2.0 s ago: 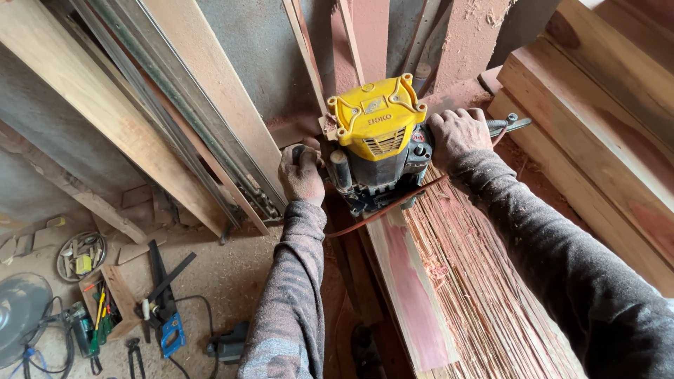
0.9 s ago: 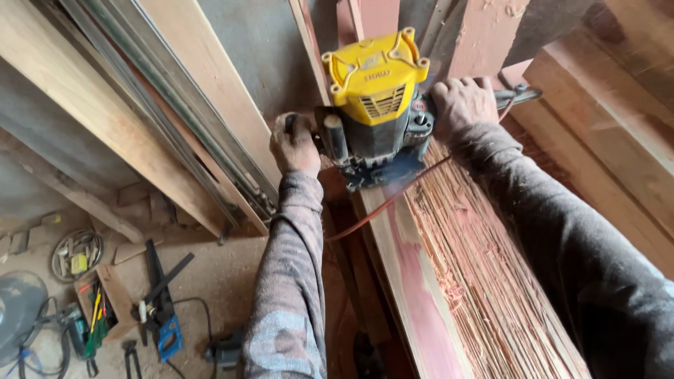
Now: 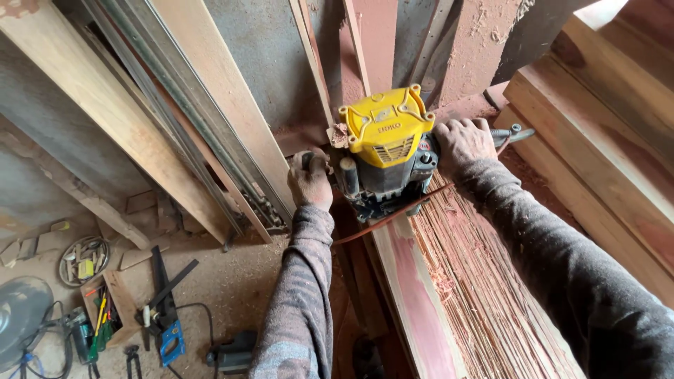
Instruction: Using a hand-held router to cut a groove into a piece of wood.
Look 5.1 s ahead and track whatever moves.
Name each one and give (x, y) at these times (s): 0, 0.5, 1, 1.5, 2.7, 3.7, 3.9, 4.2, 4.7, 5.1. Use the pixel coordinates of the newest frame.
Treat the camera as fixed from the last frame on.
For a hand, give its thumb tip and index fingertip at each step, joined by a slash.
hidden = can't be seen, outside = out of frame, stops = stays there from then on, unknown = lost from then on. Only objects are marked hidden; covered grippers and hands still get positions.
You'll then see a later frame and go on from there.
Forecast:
yellow and black plunge router: (388, 151) (385, 157) (388, 144) (390, 153) (555, 242) outside outside outside stops
left hand: (317, 156)/(320, 157) (321, 162)/(323, 163) (312, 154)/(317, 155) (317, 154)/(320, 157) (444, 191)/(441, 206) outside/(542, 357) outside outside unknown
right hand: (440, 151)/(439, 138) (443, 155)/(443, 141) (446, 155)/(441, 130) (455, 153)/(447, 127) (635, 277)/(627, 230) outside outside outside outside (433, 376)/(458, 326)

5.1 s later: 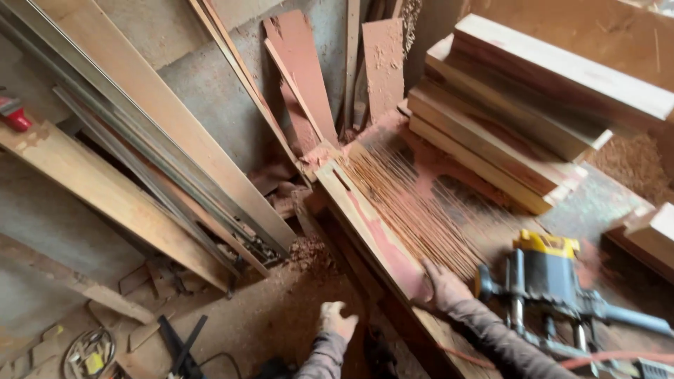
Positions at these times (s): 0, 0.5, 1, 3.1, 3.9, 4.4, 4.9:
pink-streaked wooden beam with a slot: (373, 232) (364, 220) (379, 224) (403, 247) (403, 247) (403, 247) (396, 237)
dark-handled hammer: hidden hidden hidden (367, 134) (346, 153) (434, 188) (444, 200)
left hand: (351, 312)/(341, 304) (390, 268)/(387, 272) (414, 292)/(407, 262) unknown
right hand: (418, 296)/(423, 258) (404, 292)/(409, 247) (456, 343)/(462, 306) (378, 141)/(379, 134) (345, 136)/(350, 127) (432, 202)/(438, 191) (435, 285)/(443, 255)

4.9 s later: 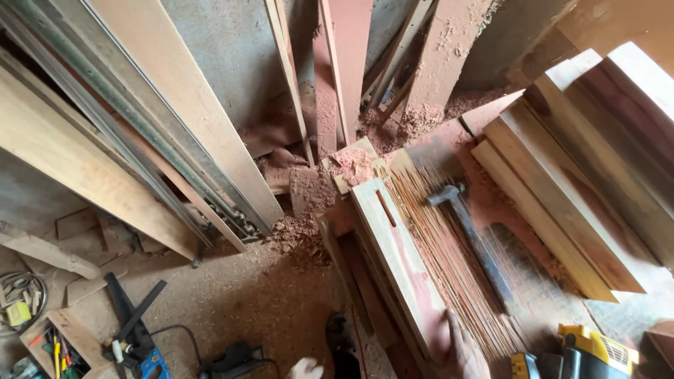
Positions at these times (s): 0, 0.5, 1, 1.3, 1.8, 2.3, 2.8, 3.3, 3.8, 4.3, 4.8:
pink-streaked wooden beam with a slot: (402, 265) (419, 278) (407, 268) (421, 257) (402, 252) (390, 263) (388, 251) (379, 252) (375, 255) (384, 268) (356, 269)
right hand: (444, 344)/(460, 311) (458, 374)/(448, 339) (443, 376)/(453, 316) (476, 318)/(447, 307) (435, 317)/(427, 295) (420, 323)/(412, 306) (415, 313)/(416, 289) (411, 330)/(415, 299) (414, 331)/(415, 297) (412, 314)/(406, 299) (401, 367)/(409, 318)

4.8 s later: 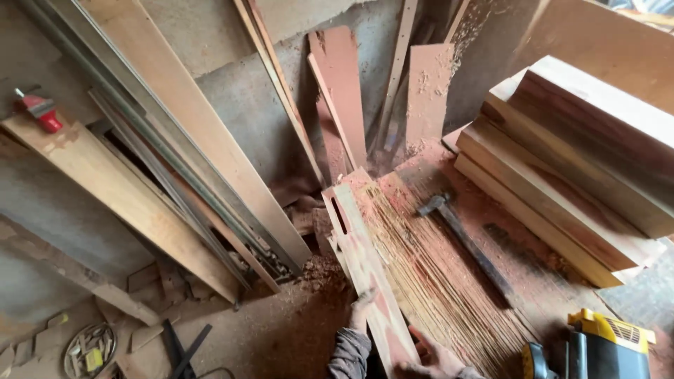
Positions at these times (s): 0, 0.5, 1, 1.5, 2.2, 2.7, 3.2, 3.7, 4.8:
pink-streaked wooden beam with a slot: (366, 282) (349, 302) (334, 342) (317, 350) (326, 357) (349, 348) (374, 336) (403, 310) (407, 295)
left hand: (371, 292)/(376, 286) (338, 311)/(345, 302) (315, 353)/(307, 331) (239, 376)/(265, 320) (257, 340)/(299, 308) (299, 338)/(307, 314) (349, 319)/(352, 310) (416, 287)/(366, 263) (405, 314)/(437, 306)
right hand: (406, 360)/(414, 319) outside/(403, 336) (413, 363)/(391, 327) outside/(403, 338) outside/(413, 352) outside/(417, 355) outside/(430, 365) outside/(450, 360) outside

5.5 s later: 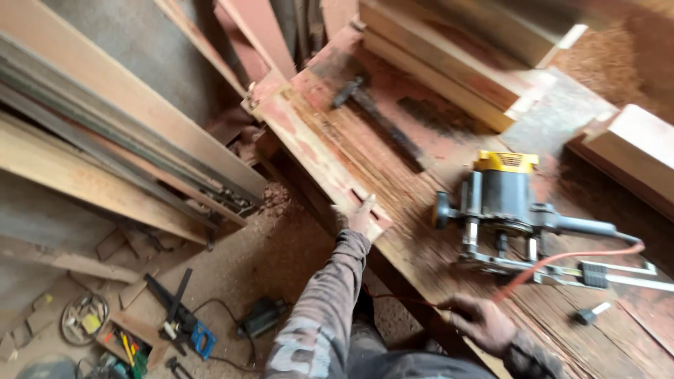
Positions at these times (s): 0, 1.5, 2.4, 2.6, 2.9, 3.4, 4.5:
pink-streaked wooden beam with a slot: (321, 160) (334, 161) (332, 172) (331, 174) (332, 174) (335, 166) (328, 165)
dark-handled hammer: (381, 124) (381, 124) (381, 124) (386, 121) (396, 124) (448, 246) (460, 249)
left hand: (371, 197)/(330, 200) (346, 230)/(336, 228) (348, 189)/(326, 191) (351, 189)/(326, 199) (354, 187)/(331, 198) (356, 178)/(330, 184) (349, 179)/(326, 184)
right hand: (446, 316)/(444, 312) (580, 339)/(566, 321) (440, 183)/(442, 152) (413, 177)/(423, 145) (421, 167)/(426, 163) (495, 258)/(480, 227) (458, 240)/(458, 237)

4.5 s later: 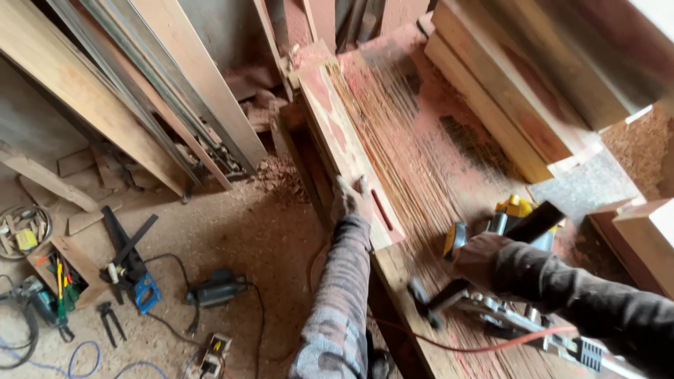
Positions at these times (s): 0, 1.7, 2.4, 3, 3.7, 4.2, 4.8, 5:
yellow and black plunge router: (521, 247) (521, 247) (517, 260) (519, 252) (435, 186) (425, 173) (412, 181) (415, 174)
pink-streaked wooden beam with a slot: (351, 156) (378, 151) stops
dark-handled hammer: (469, 279) outside hidden hidden hidden outside hidden hidden
left hand: (365, 177)/(338, 176) (449, 328)/(444, 318) (470, 234)/(446, 235) (459, 232)/(436, 222) (354, 192)/(340, 183) (350, 192)/(341, 188) (308, 196)/(323, 189) (331, 187)/(331, 185)
right hand: (465, 269)/(464, 265) outside (584, 284)/(570, 278) (563, 301)/(557, 281) (483, 186)/(479, 156) (472, 173)/(462, 150) (473, 176)/(468, 154) (474, 179)/(468, 156)

